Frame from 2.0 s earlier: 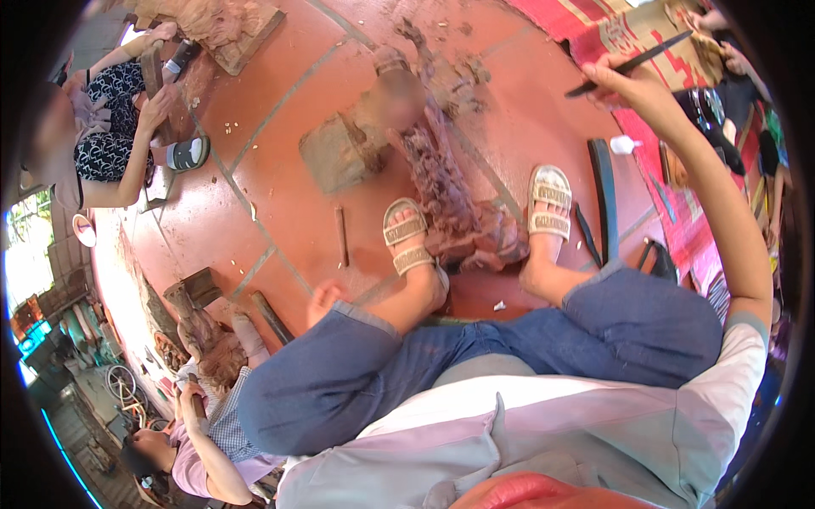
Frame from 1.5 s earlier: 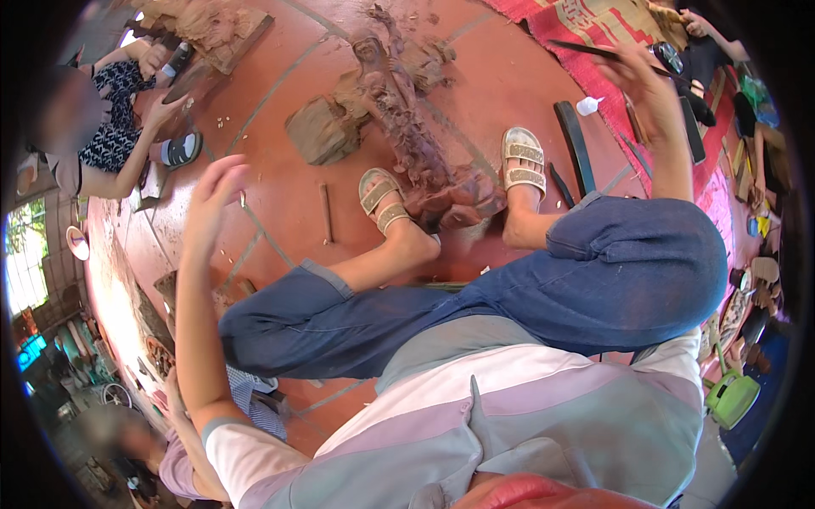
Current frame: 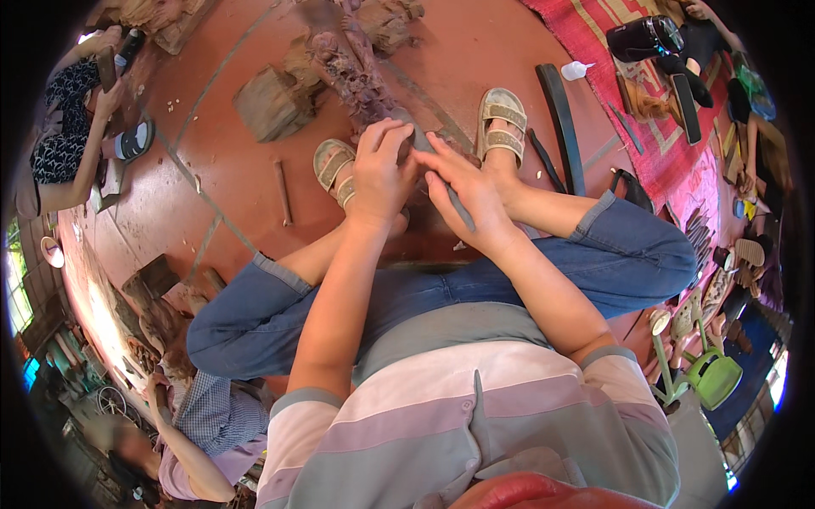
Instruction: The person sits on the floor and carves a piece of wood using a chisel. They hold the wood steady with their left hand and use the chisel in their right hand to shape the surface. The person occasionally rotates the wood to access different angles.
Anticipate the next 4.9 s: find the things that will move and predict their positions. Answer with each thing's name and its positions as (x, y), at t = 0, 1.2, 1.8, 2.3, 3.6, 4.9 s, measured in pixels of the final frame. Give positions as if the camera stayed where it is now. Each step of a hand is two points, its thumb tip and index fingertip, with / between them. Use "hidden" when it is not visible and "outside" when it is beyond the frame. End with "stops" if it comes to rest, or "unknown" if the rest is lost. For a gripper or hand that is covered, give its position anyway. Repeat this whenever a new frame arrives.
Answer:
flat dark metal carving blade: (444, 186) (451, 207) (450, 204) (447, 202) stops
left hand: (411, 150)/(410, 131) (417, 169)/(419, 145) (421, 171)/(423, 143) (414, 170)/(421, 139) (415, 177)/(420, 145) (415, 174)/(420, 149)
right hand: (432, 179)/(424, 153) (437, 197)/(426, 172) (433, 187)/(423, 161) (437, 195)/(424, 172) (432, 202)/(421, 178) (431, 201)/(422, 178)

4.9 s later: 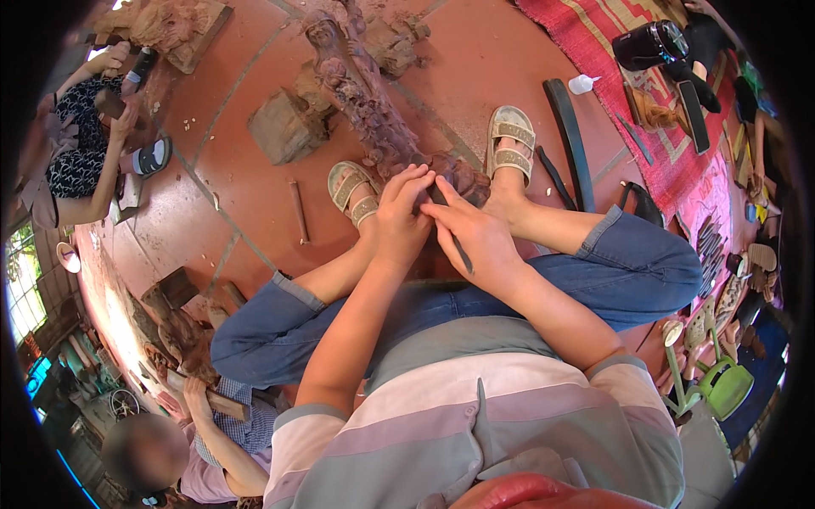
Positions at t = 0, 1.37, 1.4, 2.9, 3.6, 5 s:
flat dark metal carving blade: (451, 229) (416, 194) (412, 183) (474, 233) (519, 218) (477, 255)
left hand: (424, 195)/(428, 171) (414, 175)/(407, 152) (416, 176)/(410, 154) (461, 233)/(459, 215) (458, 250)/(457, 215) (463, 233)/(467, 215)
right hand: (439, 223)/(429, 201) (410, 209)/(404, 205) (410, 211)/(405, 207) (481, 266)/(467, 263) (517, 222)/(518, 220) (471, 263)/(468, 235)

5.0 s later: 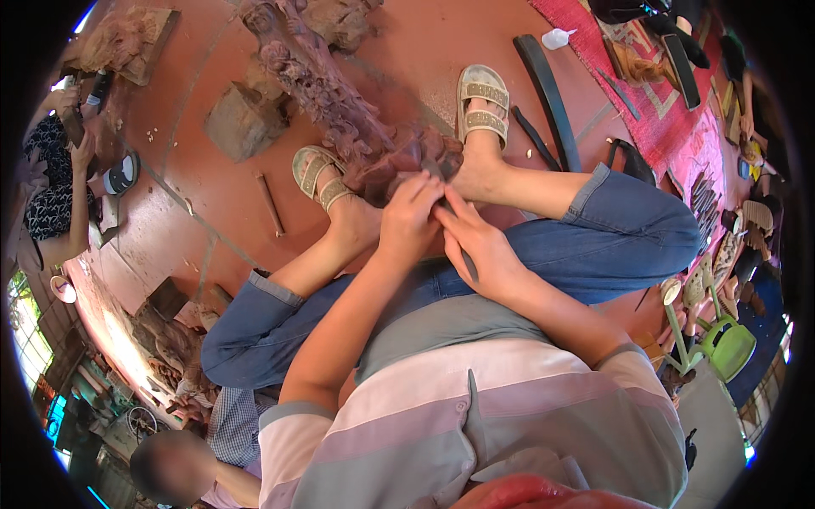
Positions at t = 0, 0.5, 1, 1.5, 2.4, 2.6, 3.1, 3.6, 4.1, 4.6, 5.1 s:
flat dark metal carving blade: (455, 229) (469, 228) (481, 240) (423, 211) (415, 207) (416, 216) (405, 210) (400, 194) (423, 185) (413, 147) (438, 142)
left hand: (438, 205)/(441, 187) (440, 193)/(446, 173) (439, 208)/(441, 190) (400, 188)/(393, 163) (397, 184)/(390, 161) (400, 187)/(391, 166) (399, 177)/(386, 156) (393, 171)/(384, 151) (425, 200)/(387, 159) (430, 208)/(399, 168) (407, 200)/(370, 155)
right hand: (449, 239)/(442, 208) (456, 223)/(446, 195) (460, 232)/(450, 204) (406, 203)/(398, 185) (399, 201)/(390, 185) (401, 207)/(394, 191) (392, 202)/(387, 180) (385, 191)/(383, 186) (398, 170)/(402, 159) (391, 152)/(398, 147) (408, 156)/(415, 149)

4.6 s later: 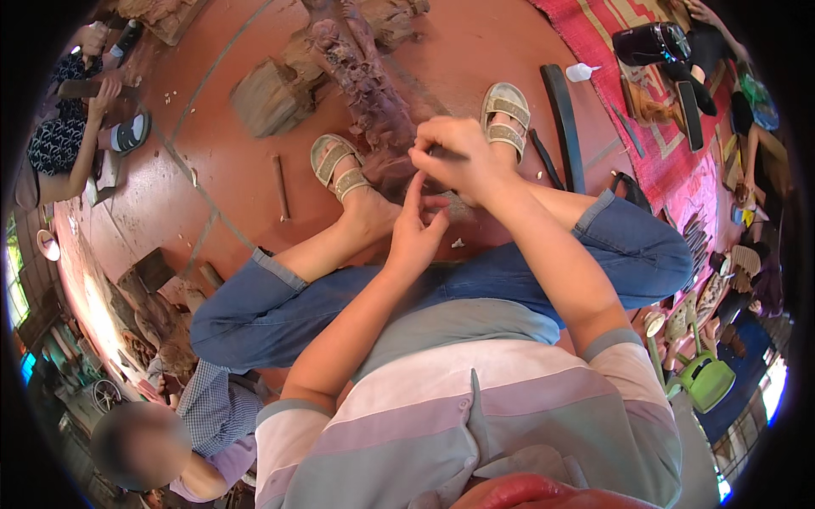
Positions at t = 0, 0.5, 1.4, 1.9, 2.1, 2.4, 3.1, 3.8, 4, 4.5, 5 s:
flat dark metal carving blade: (441, 153) (466, 151) (486, 95) (452, 87) (474, 84) (480, 91) (451, 91) (464, 93) (449, 93) (449, 92) (468, 94)
left hand: (443, 215)/(418, 172) (422, 204)/(394, 155) (379, 193)/(370, 166) (378, 188)/(370, 160) (378, 188)/(371, 162) (366, 184)/(365, 161) (367, 186)/(360, 165) (368, 187)/(360, 166) (368, 188)/(359, 168) (374, 183)/(367, 160) (374, 171)/(368, 151)
right hand: (419, 153)/(427, 150) (436, 160)/(443, 154) (447, 105)/(444, 100) (417, 115)/(415, 109) (434, 104)/(432, 101) (447, 103)/(443, 105) (420, 121)/(421, 118) (423, 110)/(426, 110) (414, 116)/(419, 116) (412, 115)/(416, 115) (431, 105)/(433, 104)

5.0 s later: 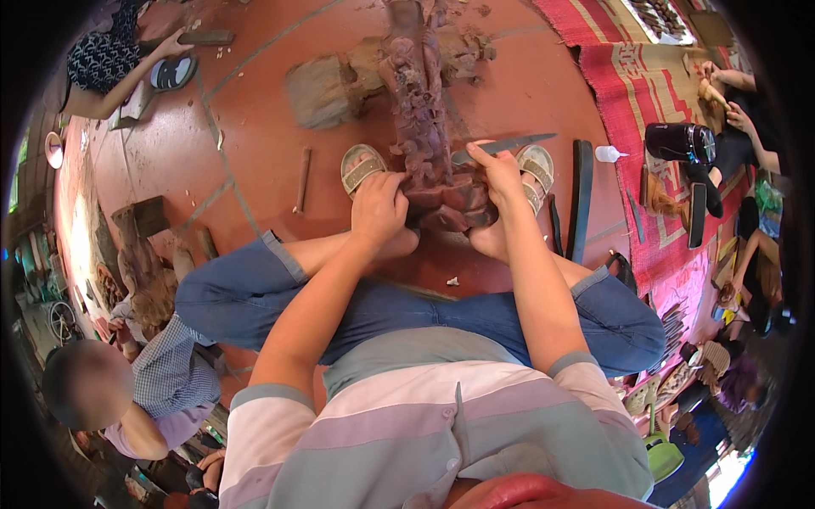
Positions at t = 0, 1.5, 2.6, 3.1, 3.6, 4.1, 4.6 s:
flat dark metal carving blade: (504, 145) (512, 141) (492, 141) (518, 141) (495, 135) (485, 133) (492, 140)
reddish carved wooden statue: (420, 121) (416, 115) (419, 117) (419, 120) (410, 100) stops
left hand: (398, 190)/(399, 169) (403, 173)/(397, 164) (417, 208)/(415, 178) (418, 211)/(415, 180) (452, 226)/(460, 192) (496, 208)/(490, 157) (503, 207)/(498, 161)
right hand: (468, 145)/(470, 145) (475, 137)/(478, 137) (448, 150)/(450, 142) (478, 143)/(478, 137) (453, 141)/(452, 134) stops

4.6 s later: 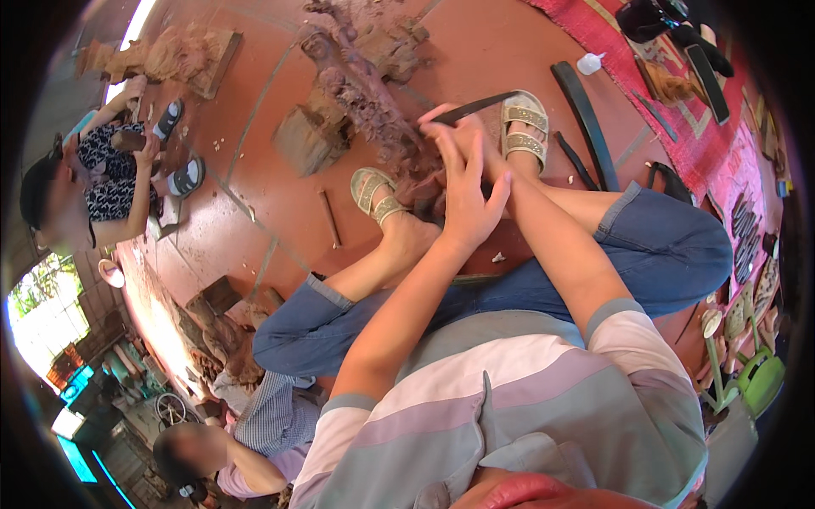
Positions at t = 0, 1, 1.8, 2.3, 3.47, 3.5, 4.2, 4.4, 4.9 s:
left hand: (502, 170)/(474, 129) (500, 176)/(485, 138) (495, 177)/(488, 143) (499, 177)/(493, 144) (496, 178)/(497, 153) (496, 179)/(498, 153) stops

